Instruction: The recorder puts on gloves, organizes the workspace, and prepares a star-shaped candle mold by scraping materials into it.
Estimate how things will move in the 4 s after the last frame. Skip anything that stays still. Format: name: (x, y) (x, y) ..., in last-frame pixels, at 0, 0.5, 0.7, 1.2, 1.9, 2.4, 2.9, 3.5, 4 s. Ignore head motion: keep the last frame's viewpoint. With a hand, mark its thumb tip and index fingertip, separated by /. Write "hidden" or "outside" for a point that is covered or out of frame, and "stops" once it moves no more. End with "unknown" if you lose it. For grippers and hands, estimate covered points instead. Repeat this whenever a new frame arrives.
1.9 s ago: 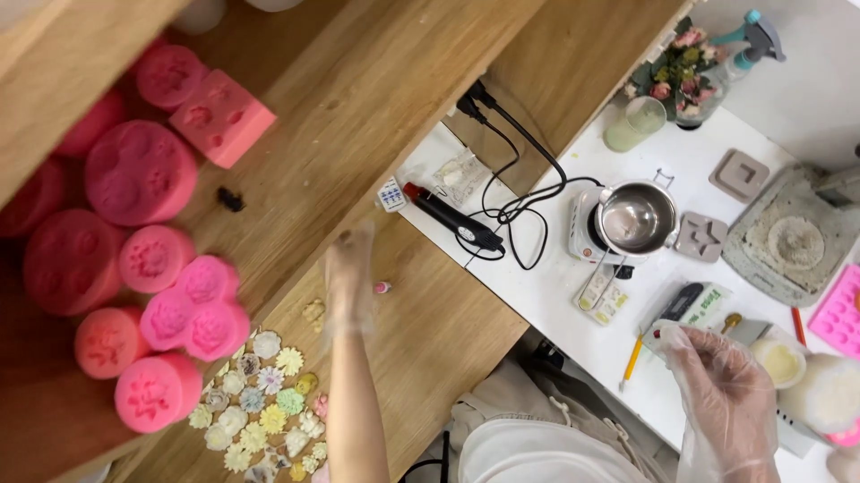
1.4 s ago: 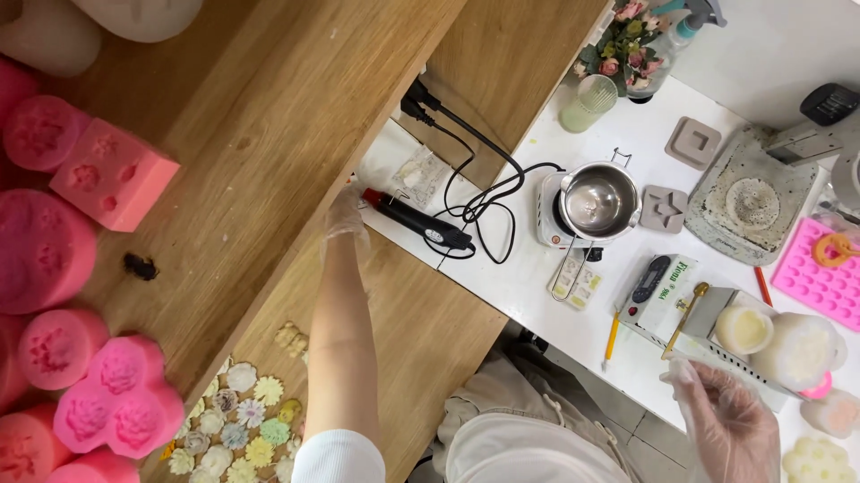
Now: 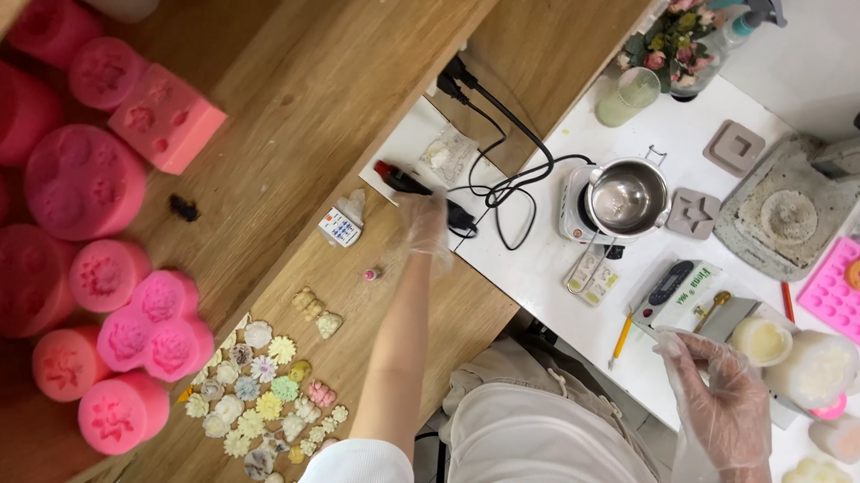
black heat gun: (425, 197) (384, 175) stops
black power cord: (507, 204) (507, 204) (489, 210) (453, 146) (439, 162) stops
small clear plastic bag: (446, 156) (446, 156) (446, 156) (418, 142) (394, 124) stops
white electric hot plate: (589, 215) (589, 215) (589, 215) (589, 215) (589, 215) (589, 215) (589, 215) (589, 215) (591, 233)
left hand: (436, 189)/(403, 193) (429, 173)/(397, 159) (497, 232)/(487, 226) (465, 174)/(446, 137) (431, 188)/(424, 188) (481, 190)/(453, 164) (547, 237)/(533, 227) (546, 198)/(550, 213) (559, 222)/(557, 227)
right hand: (668, 353)/(672, 341) (659, 368)/(663, 358) (650, 373)/(654, 360) (658, 387)/(664, 373) (650, 387)/(654, 377) (653, 384)/(654, 375) (724, 238)/(692, 235) (699, 199)/(656, 214) (646, 218)/(625, 225)

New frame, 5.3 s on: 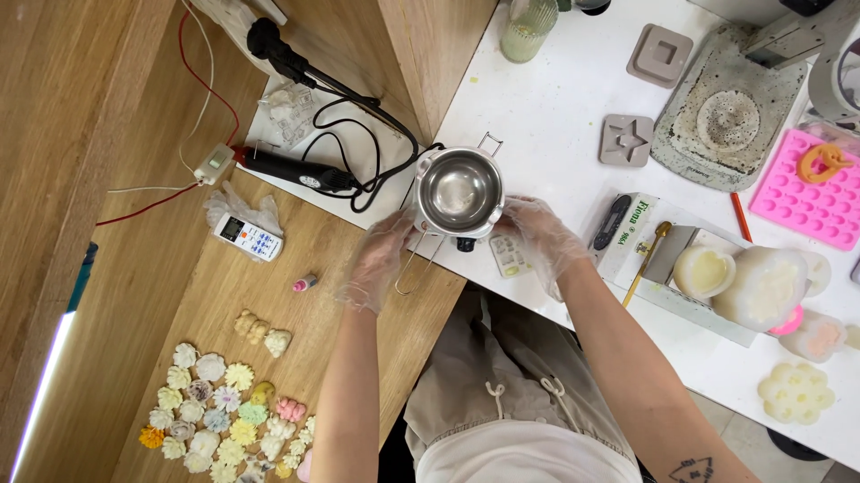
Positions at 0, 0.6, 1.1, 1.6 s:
steel melting pot: (460, 192) (415, 203) stops
white electric hot plate: (454, 223) (413, 234) (416, 236) (426, 225)
left hand: (410, 215)/(419, 203) (368, 217)/(378, 210) (359, 214)/(372, 211) (330, 221)/(341, 235)
right hand: (497, 198)/(486, 201) (456, 214)/(444, 214) (462, 221)/(453, 220) (518, 277)/(508, 277)

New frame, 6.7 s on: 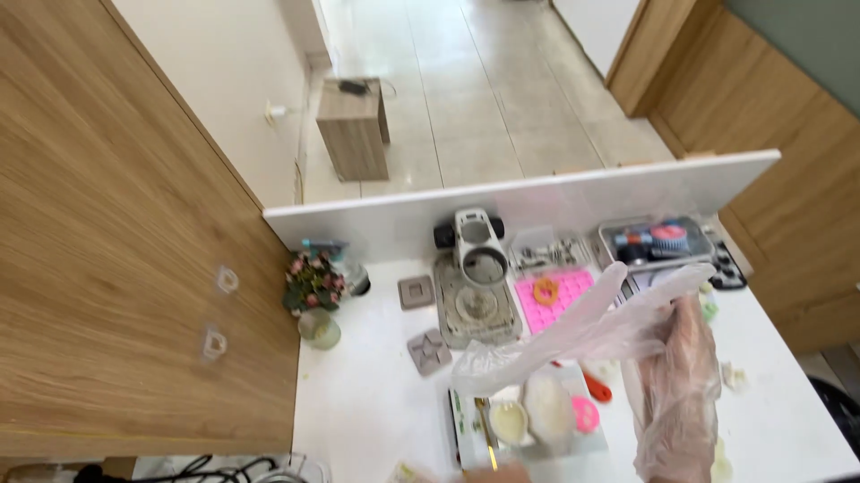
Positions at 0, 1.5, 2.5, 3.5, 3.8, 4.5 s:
right hand: (688, 290)/(666, 282) (636, 301)/(619, 303) (480, 437)/(473, 421) outside outside outside

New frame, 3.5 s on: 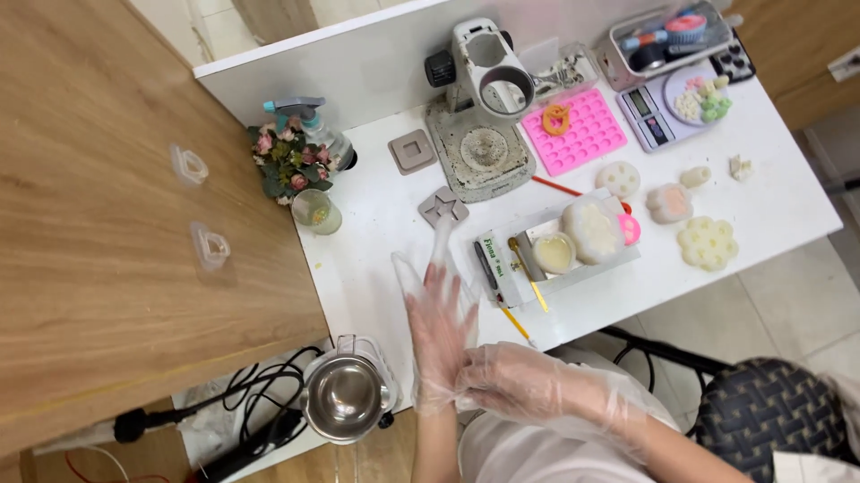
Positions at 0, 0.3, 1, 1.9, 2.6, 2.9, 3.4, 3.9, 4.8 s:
yellow-handled craft knife: (517, 325) (517, 325) (517, 325) (517, 325) (480, 341) (446, 318) (528, 240) (552, 186) (457, 292)
ribbed glass cup: (316, 212) (316, 212) (316, 212) (316, 212) (316, 212) (316, 212) (316, 212) (312, 224) (418, 273)
left hand: (407, 299)/(432, 266) (407, 287)/(431, 259) (318, 321)/(338, 294) (475, 378)/(468, 367) (494, 348)/(483, 355) (471, 328)/(463, 329) (476, 259)/(449, 243) (345, 219)/(295, 227) (442, 286)/(411, 268)
right hand: (474, 403)/(464, 392) (456, 412)/(449, 400) (512, 385)/(507, 377) (650, 140)/(644, 147) (634, 167)/(628, 169) (607, 200)/(597, 194) (523, 229)/(523, 224) (547, 180)/(546, 188) (449, 300)/(468, 299)

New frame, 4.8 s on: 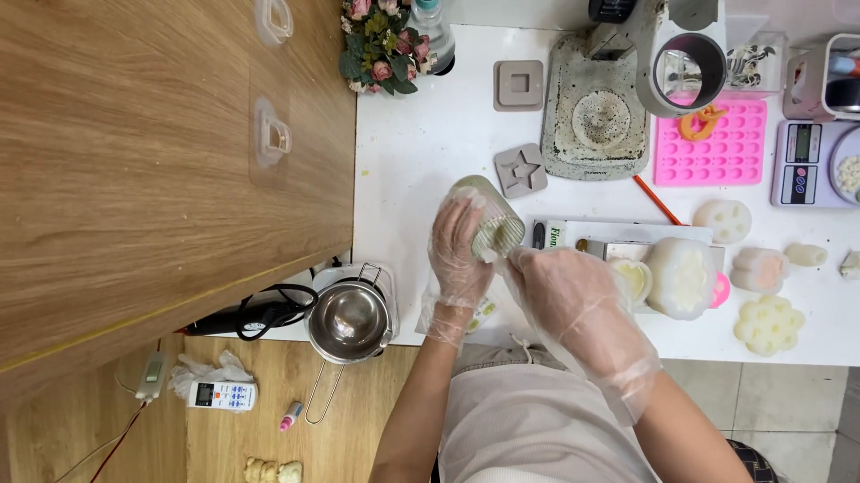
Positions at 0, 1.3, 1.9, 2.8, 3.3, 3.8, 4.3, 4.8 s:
yellow-handled craft knife: (517, 263) (518, 278) (554, 255) (661, 266) (595, 252) (501, 273) (482, 277) (471, 283)
ribbed glass cup: (485, 220) (483, 245) (451, 243) (468, 244) stops
gray star mold: (520, 170) (520, 170) (520, 170) (512, 155) (498, 186) (439, 234) (442, 243) (434, 253)
left hand: (495, 236)/(478, 207) (505, 257)/(465, 218) (481, 251)/(440, 222) (516, 148)/(467, 127) (484, 186)/(481, 183) (431, 246)/(417, 233) (435, 248)/(434, 236) (432, 245)/(427, 247)
right hand: (505, 267)/(523, 274) (532, 284)/(550, 291) (562, 267)/(570, 269) (660, 278)/(668, 274) (601, 274)/(595, 240) (511, 287)/(501, 263) (493, 291)/(488, 273) (481, 295)/(477, 281)

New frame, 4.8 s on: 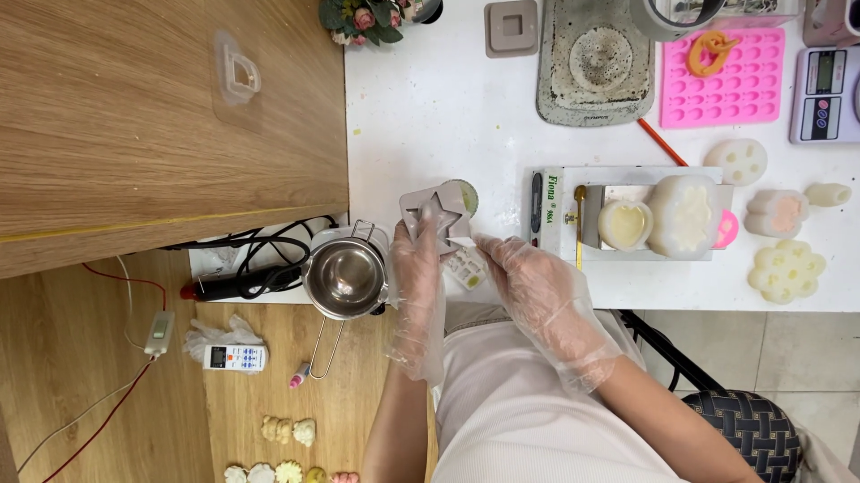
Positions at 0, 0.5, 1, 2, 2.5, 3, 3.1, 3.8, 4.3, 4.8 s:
yellow-handled craft knife: (473, 244) (472, 237) (473, 230) (477, 223) (478, 231) (473, 231) (473, 230) (473, 219) (478, 206) (472, 202)
gray star mold: (435, 219) (433, 215) (432, 216) (440, 216) (435, 214) (439, 213) (443, 210) (449, 211) (451, 209) (445, 204)
left hand: (431, 208)/(429, 213) (429, 207)/(440, 211) (430, 215)/(436, 216) (441, 202)/(438, 220) (432, 202)/(434, 218) (441, 206)/(436, 211) (446, 206)/(442, 212) (449, 212)/(437, 200) (450, 213)/(450, 191) (447, 207)/(447, 189)
right hand: (483, 255)/(479, 242) (482, 249)/(477, 233) (481, 240)/(479, 228) (484, 229)/(484, 225) (482, 238)/(484, 235) (478, 239)/(483, 232) (477, 239)/(482, 231) (475, 226)/(490, 231) (502, 224)/(502, 218) (492, 214)/(490, 209)

